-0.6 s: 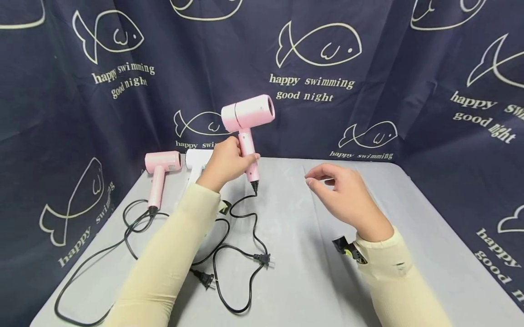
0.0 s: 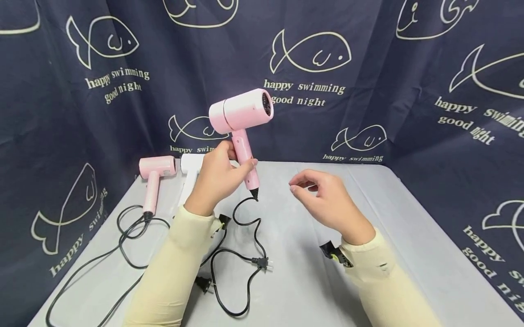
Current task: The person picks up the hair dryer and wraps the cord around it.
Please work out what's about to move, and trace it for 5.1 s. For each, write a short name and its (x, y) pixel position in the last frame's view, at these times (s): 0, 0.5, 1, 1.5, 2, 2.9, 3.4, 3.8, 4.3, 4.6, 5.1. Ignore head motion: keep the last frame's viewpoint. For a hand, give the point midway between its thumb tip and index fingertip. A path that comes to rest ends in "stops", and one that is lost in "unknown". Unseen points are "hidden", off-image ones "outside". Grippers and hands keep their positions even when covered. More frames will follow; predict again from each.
pink hair dryer with black cord: (240, 123) (243, 125) (249, 130) (229, 174) (211, 157) (214, 165) (214, 173) (214, 173) (210, 163) (204, 159) (185, 145)
left hand: (252, 158) (261, 160) (232, 149) (233, 143) (205, 128) (216, 139) (217, 144) (219, 143) (209, 133) (198, 128) (179, 123)
right hand: (296, 186) (261, 184) (286, 176) (285, 199) (296, 162) (287, 198) (295, 194) (291, 187) (277, 190) (272, 199) (271, 217)

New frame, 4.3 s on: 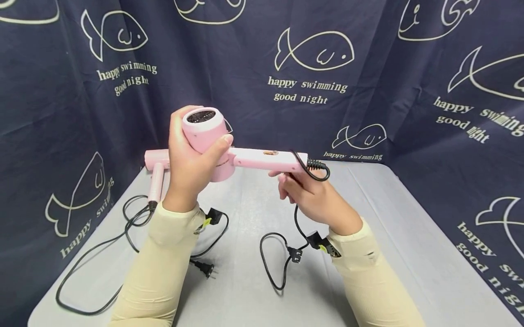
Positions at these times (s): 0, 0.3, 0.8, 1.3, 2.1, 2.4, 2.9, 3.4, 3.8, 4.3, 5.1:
pink hair dryer with black cord: (221, 151) (215, 147) (198, 133) (219, 144) (235, 163) (231, 165) (220, 153) (212, 140) (201, 135) (217, 146) (231, 155)
left hand: (219, 123) (209, 118) (193, 113) (216, 121) (241, 143) (239, 144) (221, 125) (207, 115) (197, 113) (218, 122) (238, 134)
right hand: (282, 179) (276, 188) (275, 206) (306, 179) (319, 165) (308, 170) (293, 185) (279, 196) (281, 200) (295, 189) (317, 157)

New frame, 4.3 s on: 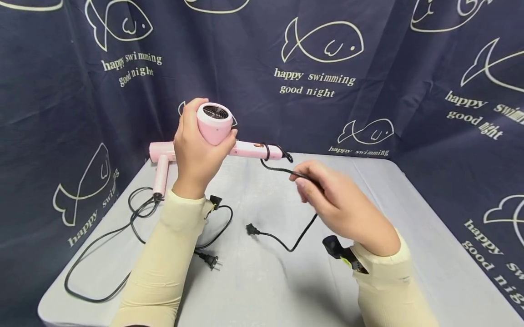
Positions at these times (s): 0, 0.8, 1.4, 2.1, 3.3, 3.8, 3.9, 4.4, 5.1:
pink hair dryer with black cord: (223, 139) (237, 149) (240, 155) (235, 159) (217, 134) (223, 137) (225, 137) (235, 147) (242, 155)
left hand: (223, 115) (244, 128) (251, 135) (245, 129) (212, 105) (226, 111) (228, 113) (243, 125) (251, 135)
right hand: (301, 185) (325, 152) (330, 146) (316, 150) (283, 179) (288, 192) (290, 193) (292, 189) (296, 187)

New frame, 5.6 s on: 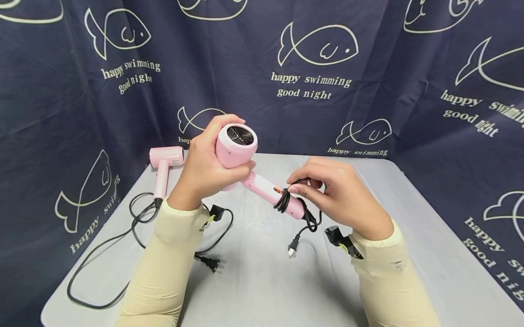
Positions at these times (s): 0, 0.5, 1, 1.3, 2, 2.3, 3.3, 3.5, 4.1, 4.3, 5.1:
pink hair dryer with black cord: (240, 163) (238, 165) (234, 162) (232, 157) (210, 140) (213, 141) (231, 152) (234, 156) (240, 166) (240, 169) (234, 165)
left hand: (252, 143) (251, 146) (243, 134) (237, 128) (208, 113) (211, 113) (237, 130) (241, 134) (251, 148) (252, 152) (242, 139)
right hand: (296, 190) (293, 191) (289, 181) (288, 184) (271, 191) (270, 196) (287, 192) (287, 193) (288, 195) (286, 195) (283, 184)

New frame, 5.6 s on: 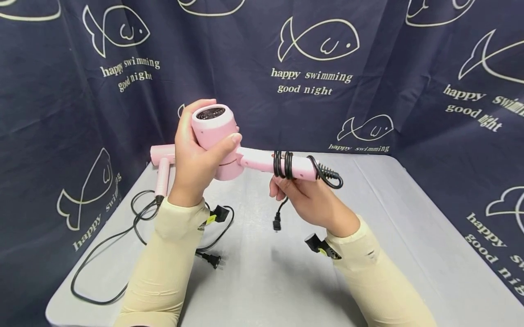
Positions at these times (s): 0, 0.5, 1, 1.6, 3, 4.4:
pink hair dryer with black cord: (228, 150) (220, 143) (218, 140) (233, 145) (234, 158) (239, 148)
left hand: (230, 118) (220, 113) (220, 114) (235, 121) (244, 134) (242, 124)
right hand: (277, 182) (272, 180) (277, 185) (283, 173) (291, 173) (275, 181)

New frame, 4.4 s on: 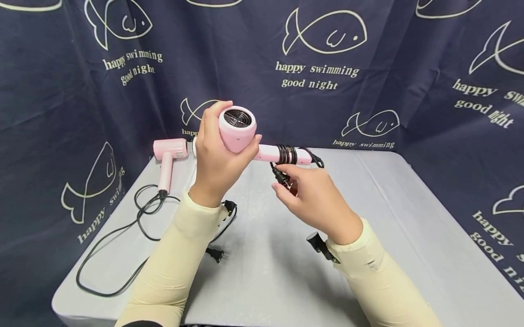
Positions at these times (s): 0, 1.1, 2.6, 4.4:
pink hair dryer with black cord: (243, 144) (248, 151) (372, 132) (390, 174)
left hand: (247, 119) (258, 131) (261, 137) (259, 137)
right hand: (280, 178) (285, 167) (393, 147) (414, 184)

